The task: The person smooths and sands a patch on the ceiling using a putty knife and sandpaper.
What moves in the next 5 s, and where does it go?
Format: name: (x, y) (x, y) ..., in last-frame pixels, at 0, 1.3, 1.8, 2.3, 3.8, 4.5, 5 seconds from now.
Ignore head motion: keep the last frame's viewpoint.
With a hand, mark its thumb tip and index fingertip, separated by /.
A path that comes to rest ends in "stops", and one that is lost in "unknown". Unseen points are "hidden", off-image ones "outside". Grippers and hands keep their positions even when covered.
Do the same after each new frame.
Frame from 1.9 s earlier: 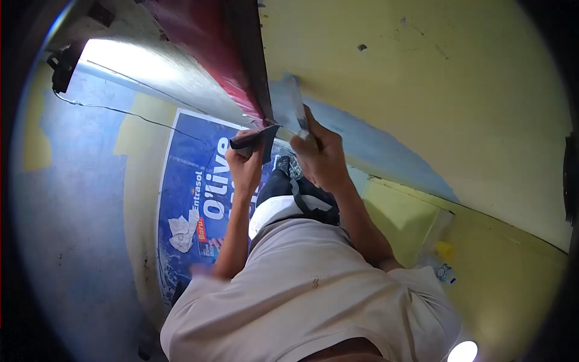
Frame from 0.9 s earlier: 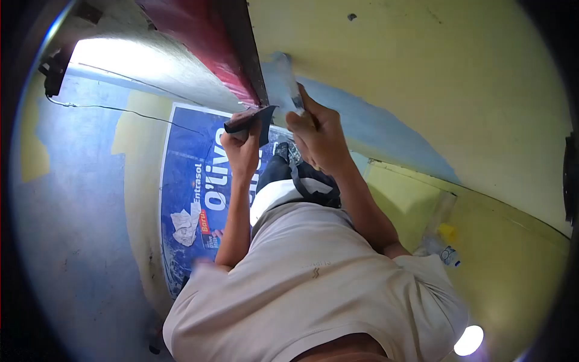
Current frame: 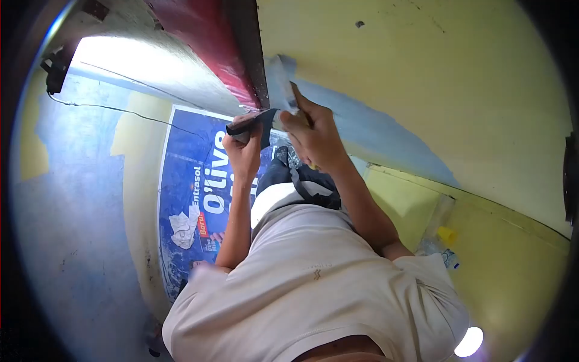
metal putty knife with yellow handle: (292, 101) (290, 102) (295, 103) (289, 102) (300, 107) (303, 109) (296, 103)

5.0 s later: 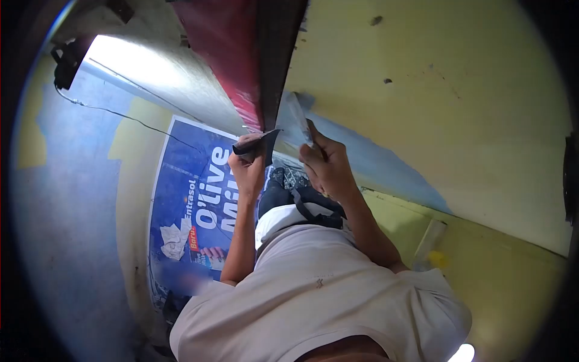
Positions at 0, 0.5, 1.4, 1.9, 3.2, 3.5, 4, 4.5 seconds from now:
metal putty knife with yellow handle: (306, 134) (334, 163) (316, 143) (317, 142) (302, 132) (303, 130) (304, 134) (299, 135)
wide black scraper: (259, 143) (264, 139) (266, 154) (266, 154) (271, 162) stops
left hand: (263, 144)/(262, 139) (264, 136)/(262, 124) (270, 152)/(269, 147) (273, 153)/(270, 148) (279, 161)/(277, 156) (278, 160)/(276, 156) (282, 156)/(280, 151) (285, 156)/(283, 152)
right hand: (294, 144)/(294, 121) (327, 175)/(331, 148) (300, 158)/(302, 127) (302, 157)/(305, 123) (293, 148)/(298, 116) (294, 148)/(299, 115) (295, 150)/(299, 120) (290, 146)/(294, 113)

